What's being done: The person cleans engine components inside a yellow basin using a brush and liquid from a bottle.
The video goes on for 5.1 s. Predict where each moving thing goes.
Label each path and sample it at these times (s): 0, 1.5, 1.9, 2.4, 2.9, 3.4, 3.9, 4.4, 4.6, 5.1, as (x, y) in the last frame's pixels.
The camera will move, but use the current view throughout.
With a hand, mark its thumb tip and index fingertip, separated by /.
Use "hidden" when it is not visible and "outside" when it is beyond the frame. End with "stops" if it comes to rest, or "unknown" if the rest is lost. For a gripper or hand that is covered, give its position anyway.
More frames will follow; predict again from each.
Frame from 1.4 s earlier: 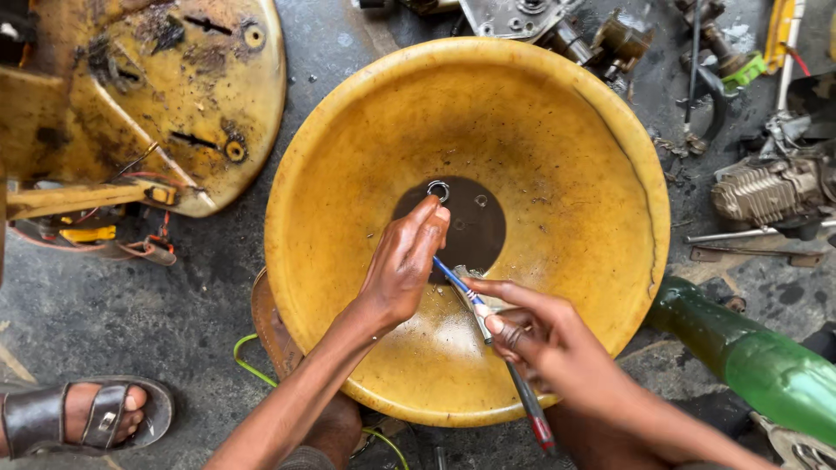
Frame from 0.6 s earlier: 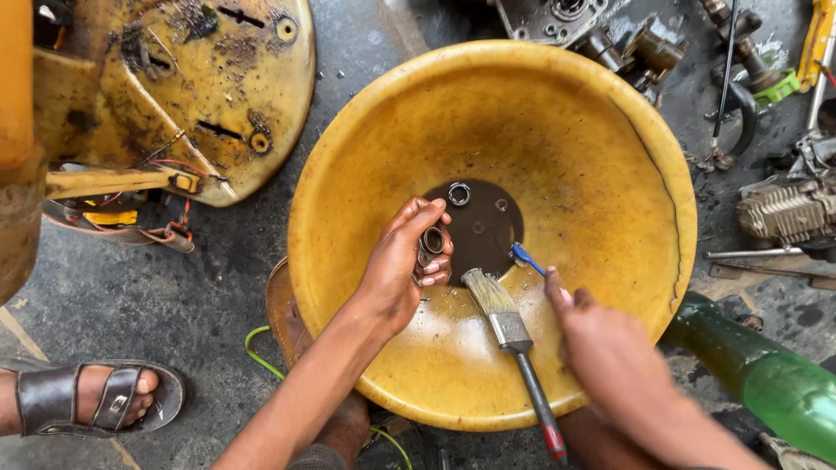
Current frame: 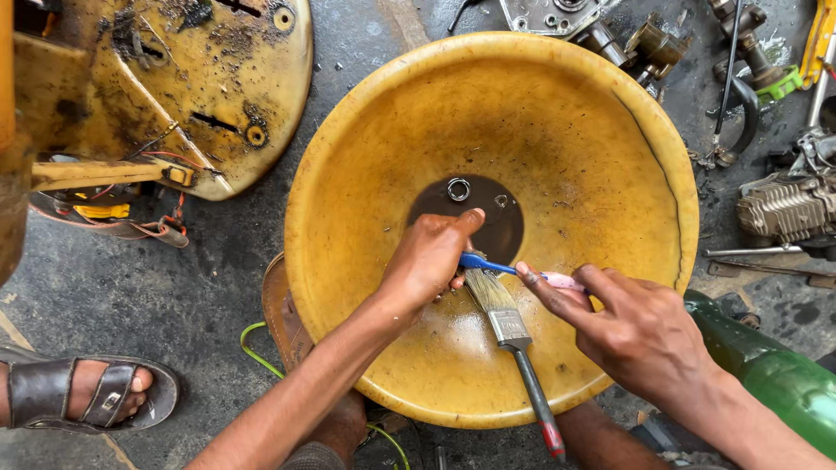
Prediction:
blue and pink toothbrush: (546, 278) (509, 302) (559, 296) (542, 291) stops
green plastic bottle: (771, 376) (771, 376) (771, 376) (771, 376) (795, 363) (683, 359) (682, 358) (684, 360) (686, 366) (800, 418)
dark ring-shaped metal engine part: hidden hidden (441, 259) (457, 245) (465, 259) (468, 250) (479, 255) stops
left hand: (472, 209)/(467, 261) (464, 227)/(456, 247) (450, 219)/(449, 249) (453, 238)/(468, 219) (463, 260)/(479, 246) (461, 253)/(484, 223) (469, 257)/(487, 228) (485, 276)/(495, 247) (488, 279)/(497, 252) (471, 272)/(485, 248)
right hand: (581, 309)/(531, 270) (535, 334)/(501, 291) (579, 328)/(556, 279) (740, 392)/(778, 370) (711, 347)/(753, 328) (716, 407)/(741, 331) (724, 411)/(725, 336) (724, 396)/(727, 333) (724, 409)/(725, 346) (689, 398)/(753, 363)

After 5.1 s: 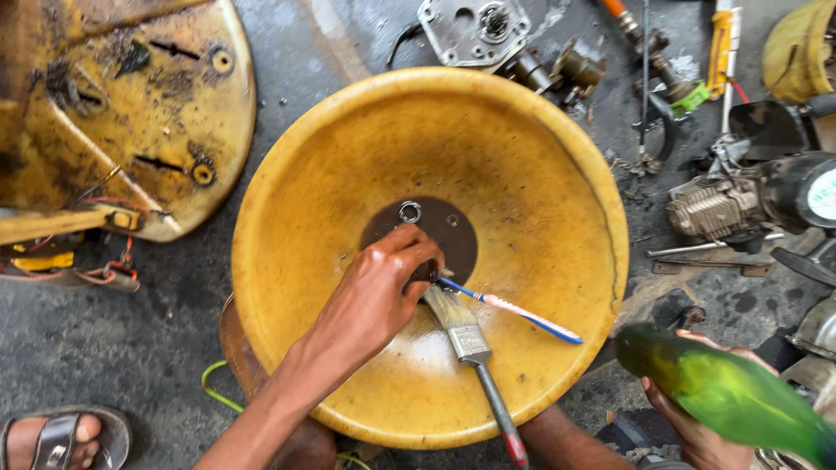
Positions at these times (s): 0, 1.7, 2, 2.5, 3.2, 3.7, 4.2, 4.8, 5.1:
blue and pink toothbrush: (509, 307) (509, 307) (509, 307) (499, 298) (523, 277) (458, 263) (446, 264) (452, 247) (443, 250)
green plastic bottle: (725, 392) (732, 410) stops
dark ring-shaped metal engine part: (432, 273) (619, 128) (619, 128) (619, 128) (619, 128) hidden hidden hidden hidden
small metal connecting rod: hidden hidden hidden hidden (408, 251) (424, 219) (420, 211) (435, 195) (431, 190)
left hand: (422, 292)/(433, 268) (429, 223)/(434, 200) (433, 244)/(448, 203) (443, 246)/(474, 203) (404, 192)/(420, 222) (397, 173)/(436, 183) (401, 171)/(425, 172) (410, 156)/(439, 177) (399, 133)/(425, 158)
right hand: (641, 388)/(689, 347) (585, 397)/(587, 390) (610, 387)/(605, 369) (529, 335)/(503, 294) (546, 323)/(527, 272) (488, 315)/(451, 253) (476, 318)/(442, 253) (466, 297)/(454, 240) (477, 319)/(462, 245)

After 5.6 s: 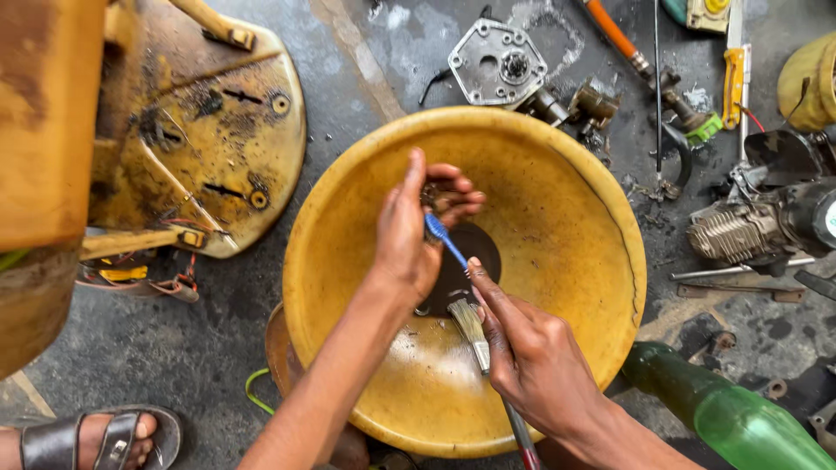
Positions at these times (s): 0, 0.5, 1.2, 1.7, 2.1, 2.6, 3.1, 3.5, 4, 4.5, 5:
blue and pink toothbrush: (473, 278) (452, 276) (454, 260) (459, 253) (466, 244) (525, 289) (523, 303) (468, 283) (459, 274) (471, 262) (495, 255)
small metal connecting rod: (432, 202) (437, 208) (435, 212) (435, 218) (434, 223) (412, 229) (410, 226) (428, 226) (434, 216) (440, 221) (454, 194)
left hand: (411, 157)/(449, 177) (417, 165)/(452, 179) (407, 161)/(442, 179) (402, 161)/(433, 175) (401, 175)/(438, 187) (408, 198)/(408, 183) (419, 213)/(427, 188) (415, 197)/(443, 188) (417, 184)/(445, 181) (421, 183)/(450, 176) (437, 156)/(464, 144)
right hand: (480, 320)/(467, 264) (476, 307)/(467, 252) (480, 314)/(458, 248) (483, 326)/(459, 251) (484, 314)/(457, 246) (532, 325)/(511, 274) (525, 334)/(512, 288) (489, 309)/(474, 268) (478, 321)/(465, 263) (491, 314)/(473, 252) (504, 301)/(493, 253)

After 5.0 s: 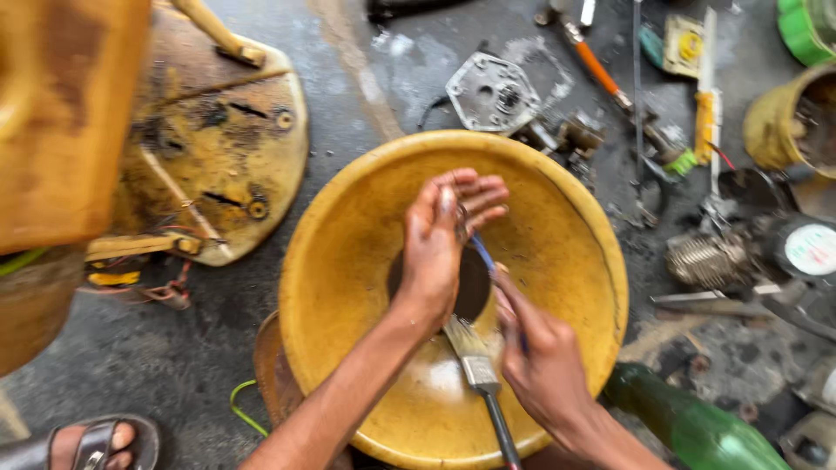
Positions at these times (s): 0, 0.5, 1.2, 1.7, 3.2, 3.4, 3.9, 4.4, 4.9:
blue and pink toothbrush: (496, 279) (500, 282) (482, 295) (508, 333) (463, 317) (463, 317) (462, 313) (505, 319) (495, 309)
small metal connecting rod: (460, 219) (464, 236) (450, 231) (438, 232) (585, 168) stops
small dark metal bearing ring: (419, 323) (419, 323) (419, 323) (419, 323) hidden (412, 319) (426, 309) (433, 298) (447, 269)
left hand: (448, 184)/(473, 173) (455, 201)/(482, 197) (431, 201)/(466, 199) (453, 219)/(465, 213) (415, 332)/(419, 280) (412, 327)/(414, 301) (429, 327)/(435, 303) (424, 295)/(435, 289) (446, 274)/(449, 266)
right hand: (505, 325)/(495, 277) (510, 311)/(502, 269) (497, 322)/(490, 279) (520, 354)/(503, 312) (619, 197)/(625, 191) (656, 233)/(665, 231) (478, 333)/(478, 300) (525, 342)/(510, 319) (508, 339)/(500, 303)

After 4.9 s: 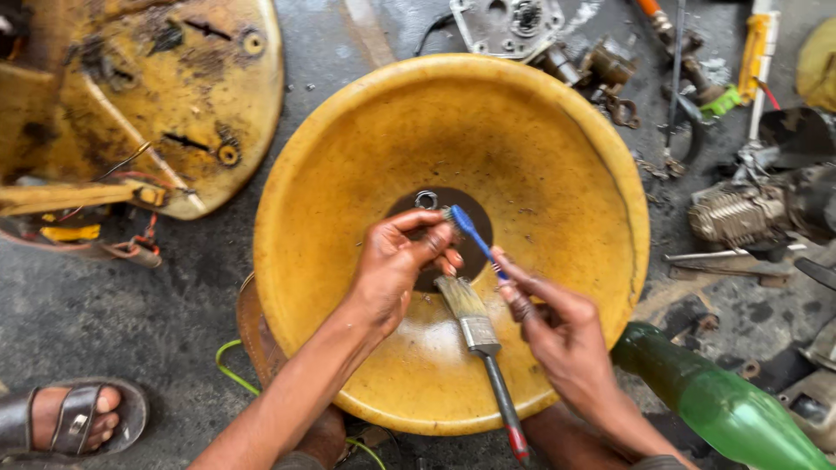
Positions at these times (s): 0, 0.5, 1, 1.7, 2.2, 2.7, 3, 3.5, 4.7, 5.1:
blue and pink toothbrush: (502, 272) (530, 279) (519, 259) (520, 268) (522, 268) (547, 291) (532, 290) (530, 277) (523, 280) (551, 281)
small dark metal bearing ring: (449, 228) (478, 221) (487, 221) (476, 222) (465, 208) (464, 220) (472, 226) (475, 217) (455, 201) (448, 206)
left hand: (447, 232)/(452, 223) (470, 219)/(481, 212) (478, 218)/(484, 217) (472, 224)/(477, 216) (458, 203)/(476, 187) (460, 209)/(468, 207) (465, 210)/(474, 210) (465, 207)/(475, 207) (443, 195)/(465, 180) (439, 196)/(448, 194)
right hand: (513, 304)/(507, 264) (539, 305)/(540, 265) (526, 288)/(529, 249) (524, 293)/(520, 259) (528, 295)/(513, 252) (554, 317)/(553, 270) (531, 307)/(522, 264) (530, 301)/(526, 261) (534, 309)/(511, 250) (556, 307)/(551, 266)

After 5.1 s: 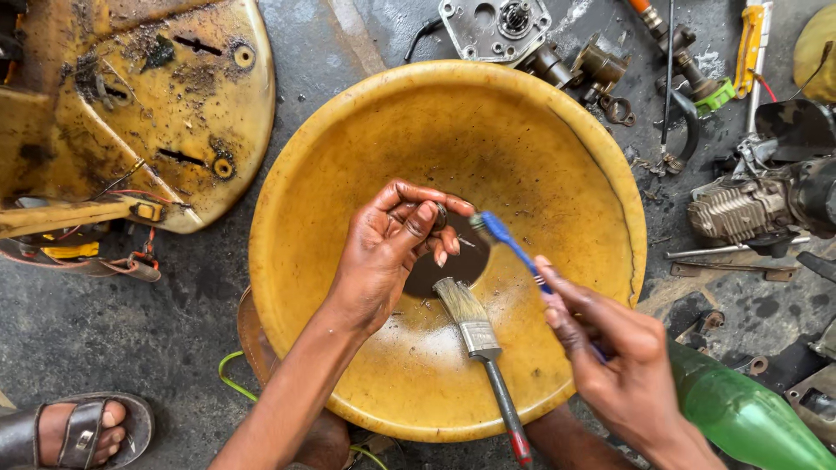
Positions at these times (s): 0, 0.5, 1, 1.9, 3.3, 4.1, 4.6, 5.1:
blue and pink toothbrush: (545, 286) (516, 267) (527, 261) (525, 282) (519, 284) (511, 287) (513, 282) (506, 301)
small dark metal bearing ring: (438, 215) (467, 214) (475, 217) (465, 220) (454, 228) (457, 218) (454, 212) (443, 207)
left hand: (430, 205)/(439, 202) (460, 205)/(467, 210) (472, 208)/(477, 216) (457, 212)/(470, 209) (457, 222)/(459, 212) (449, 220)/(453, 212) (448, 217)/(453, 205) (432, 206)/(447, 195)
right hand: (551, 312)/(545, 271) (534, 288)/(529, 250) (538, 292)/(533, 251) (531, 306)/(523, 255) (516, 303)/(505, 258) (516, 313)/(505, 269) (526, 305)/(520, 258) (527, 328)/(494, 265)

